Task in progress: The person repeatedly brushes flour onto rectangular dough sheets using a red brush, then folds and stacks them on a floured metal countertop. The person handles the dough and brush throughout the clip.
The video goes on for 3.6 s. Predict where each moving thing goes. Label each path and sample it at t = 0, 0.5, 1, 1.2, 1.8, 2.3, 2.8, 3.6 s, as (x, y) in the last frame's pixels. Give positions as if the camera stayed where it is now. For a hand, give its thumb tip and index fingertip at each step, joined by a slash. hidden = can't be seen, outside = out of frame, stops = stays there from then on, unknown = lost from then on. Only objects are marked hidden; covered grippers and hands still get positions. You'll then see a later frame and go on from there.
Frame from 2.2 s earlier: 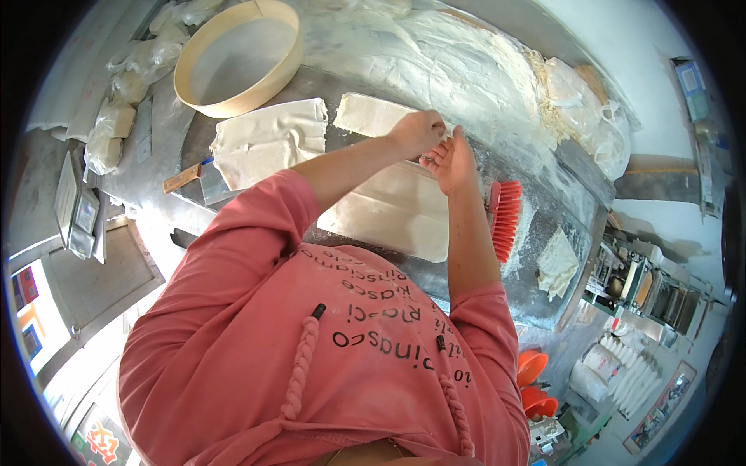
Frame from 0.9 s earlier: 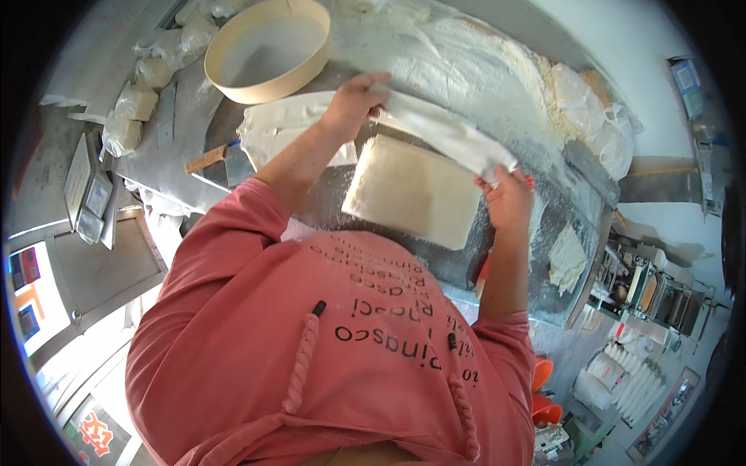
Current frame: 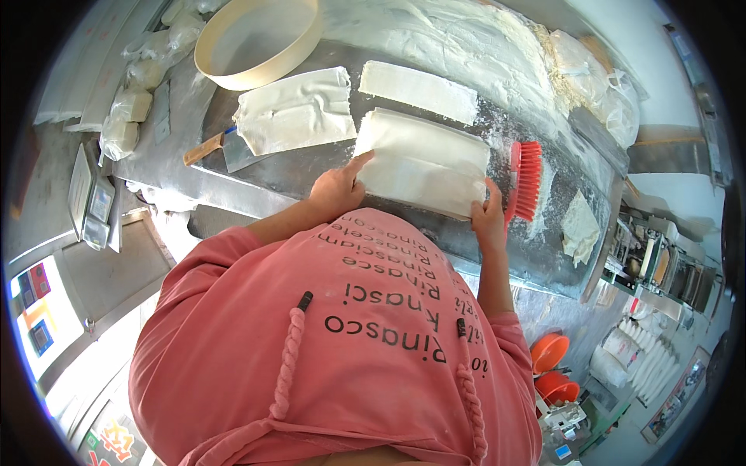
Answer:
red brush: (523, 184) (521, 183) (426, 166) (526, 202) (536, 180) (521, 204) stops
rectangular dough strip: (420, 91) (420, 91) (420, 91) (420, 91) (420, 91) (420, 87) (439, 70) (419, 179)
left hand: (356, 182)/(367, 155) (373, 180)/(381, 143) (365, 172)/(367, 136) (366, 165)/(369, 138) (366, 87)/(359, 88) (373, 82)/(369, 84) (387, 43)/(386, 39) (360, 171)/(357, 168)
right hand: (475, 205)/(486, 183) (504, 222)/(514, 226) (436, 210)/(434, 215) (507, 234)/(504, 241) (493, 163)/(499, 161) (434, 112)/(444, 103) (495, 98)/(490, 86) (477, 210)/(468, 191)

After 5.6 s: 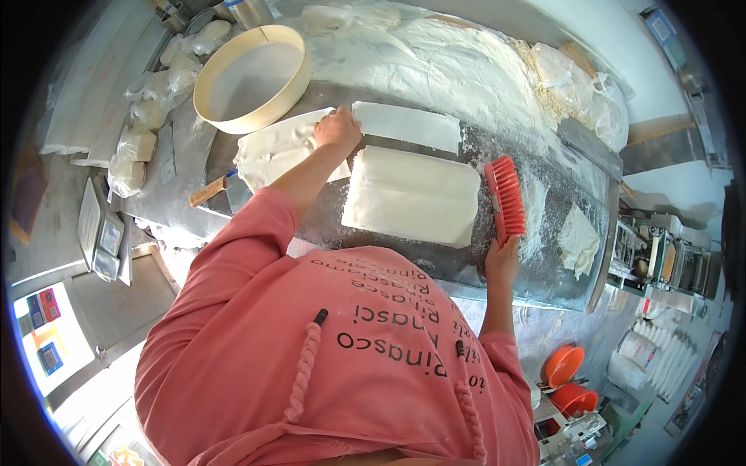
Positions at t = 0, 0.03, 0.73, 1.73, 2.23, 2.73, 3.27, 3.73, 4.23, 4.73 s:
red brush: (505, 202) (505, 199) (501, 184) (494, 190) (494, 190) (500, 187) (360, 194) (381, 209) (419, 204) (499, 198)
rectangular dough strip: (407, 125) (407, 125) (408, 123) (423, 112) (411, 208) stops
left hand: (355, 122)/(348, 121) (354, 123)/(348, 121) (360, 111)/(353, 112) (362, 98)/(369, 95) (353, 208)/(347, 202) (357, 210)/(360, 177) (359, 209)/(358, 177) (356, 205)/(357, 172) (358, 208)/(358, 174) (370, 195)/(367, 179)
right hand: (497, 236)/(509, 237) (497, 237)/(508, 238) (499, 227)/(511, 224) (490, 133)/(486, 124) (468, 233)/(462, 222) (495, 242)/(511, 239) (398, 241)/(397, 246) (421, 255)/(420, 256) (454, 250)/(451, 259) (493, 234)/(505, 228)

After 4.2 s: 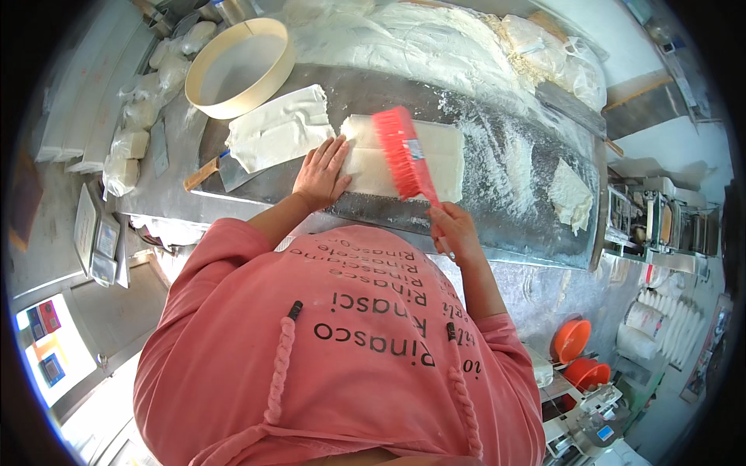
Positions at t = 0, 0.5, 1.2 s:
red brush: (404, 155) (482, 149) (478, 145)
left hand: (347, 177)/(345, 144) (358, 163)/(354, 149) (244, 121)/(239, 122)
right hand: (445, 206)/(443, 216) (482, 190)/(494, 183) (337, 100)/(342, 96)

